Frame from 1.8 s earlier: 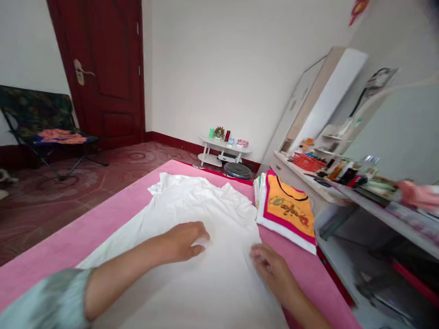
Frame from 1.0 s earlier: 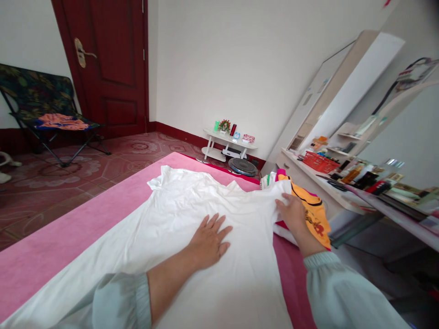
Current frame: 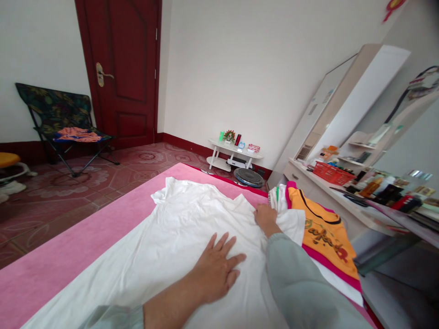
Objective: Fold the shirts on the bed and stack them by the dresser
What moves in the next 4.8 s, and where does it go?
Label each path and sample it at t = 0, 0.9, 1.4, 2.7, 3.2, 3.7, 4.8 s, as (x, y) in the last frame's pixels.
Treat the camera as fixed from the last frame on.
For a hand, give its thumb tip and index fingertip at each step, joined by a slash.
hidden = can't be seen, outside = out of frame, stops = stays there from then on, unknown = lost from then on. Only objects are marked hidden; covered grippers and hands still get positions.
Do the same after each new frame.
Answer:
white T-shirt: (202, 260) (204, 271) (204, 307) (212, 271) (203, 255) (202, 262) (204, 260)
left hand: (240, 274)/(247, 256) (240, 276)/(248, 260) (243, 301)/(248, 272) (227, 259)/(221, 266) (232, 268)/(235, 254) (234, 272)/(234, 244) (167, 201)/(158, 194)
right hand: (257, 211)/(259, 211) (262, 237)/(256, 235) (281, 302)/(267, 288) (255, 258)/(259, 273) (252, 209)/(254, 206) (245, 211)/(251, 199) (232, 236)/(232, 226)

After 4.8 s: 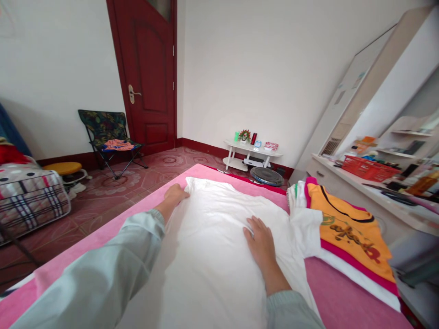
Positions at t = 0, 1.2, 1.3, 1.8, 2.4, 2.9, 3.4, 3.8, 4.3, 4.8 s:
white T-shirt: (223, 251) (218, 271) (217, 274) (237, 269) (237, 258) (237, 251) stops
left hand: (188, 196)/(181, 190) (133, 271)/(133, 268) (135, 275)/(138, 268) outside (230, 223)/(224, 206) (232, 227)/(226, 209) unknown
right hand: (247, 228)/(248, 220) (243, 224)/(245, 213) (239, 217)/(238, 211) (241, 211)/(242, 206) (244, 212)/(245, 206) (238, 201)/(240, 197) (245, 209)/(251, 199) (246, 212)/(244, 208) (254, 198)/(252, 199) (258, 203)/(254, 199)

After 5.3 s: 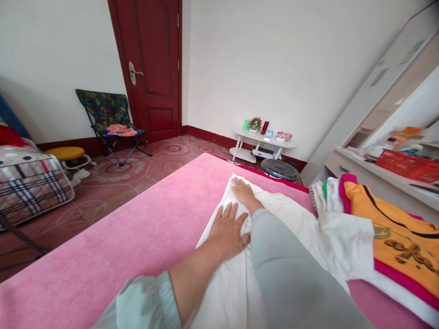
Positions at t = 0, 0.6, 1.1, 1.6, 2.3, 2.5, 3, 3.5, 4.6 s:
white T-shirt: (244, 254) (258, 264) (252, 298) outside outside outside outside outside outside
left hand: (251, 234)/(247, 214) (226, 217)/(235, 202) (228, 232)/(237, 212) outside/(196, 308) outside (249, 290)/(263, 278) (176, 324)/(180, 293) outside outside/(221, 307)
right hand: (234, 187)/(230, 179) (256, 208)/(260, 197) (252, 250)/(253, 227) (253, 305)/(247, 267) outside outside outside unknown

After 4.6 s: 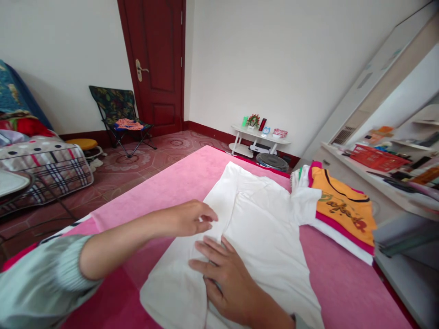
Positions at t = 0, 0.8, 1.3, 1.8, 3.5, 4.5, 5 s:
white T-shirt: (241, 231) (249, 229) (247, 233) (235, 237) (233, 223) (238, 212) (238, 212)
left hand: (209, 227)/(217, 220) (239, 207)/(237, 193) (239, 206)/(237, 193) (238, 203)/(237, 191) (235, 181)/(235, 181) (237, 176)/(238, 178) (238, 180)/(240, 175)
right hand: (210, 282)/(190, 267) (271, 225)/(267, 215) (300, 214)/(302, 211) (254, 196)/(252, 191) unknown

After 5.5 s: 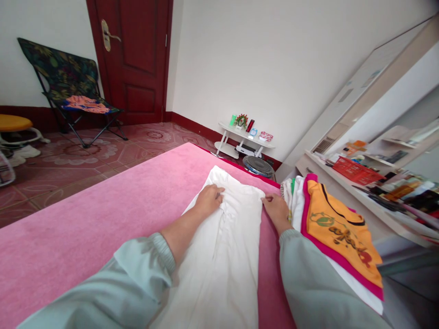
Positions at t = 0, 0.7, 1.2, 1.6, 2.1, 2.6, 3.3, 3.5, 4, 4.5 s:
white T-shirt: (222, 238) (223, 238) (223, 239) (220, 242) (214, 257) (204, 283) (207, 303) (207, 297) (207, 297) (206, 281)
left hand: (221, 197)/(224, 190) (223, 193)/(226, 194) (225, 195)/(224, 187) (226, 192)/(221, 184) (222, 200)/(220, 184) (209, 268)/(218, 223) unknown
right hand: (265, 199)/(266, 198) (267, 193)/(264, 194) (264, 188)/(263, 182) (231, 201)/(235, 190) (223, 225)/(230, 206) (246, 250)/(243, 235) (258, 274)/(258, 267) (258, 258)/(258, 260) (258, 260)/(251, 253) (227, 230)/(227, 231)

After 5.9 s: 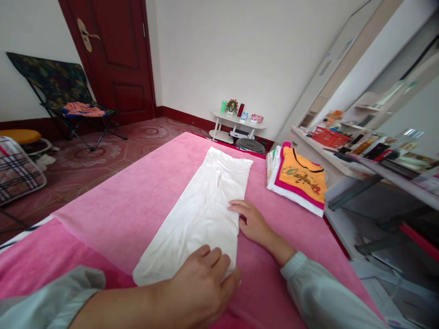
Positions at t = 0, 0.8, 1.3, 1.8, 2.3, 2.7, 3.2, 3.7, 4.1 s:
white T-shirt: (207, 208) (209, 207) (215, 199) (220, 194) (220, 194) (218, 191) (219, 192) (220, 192) (223, 190)
left hand: (226, 306)/(235, 282) (163, 235)/(178, 235) unknown
right hand: (245, 220)/(228, 210) (226, 250)/(213, 236) unknown

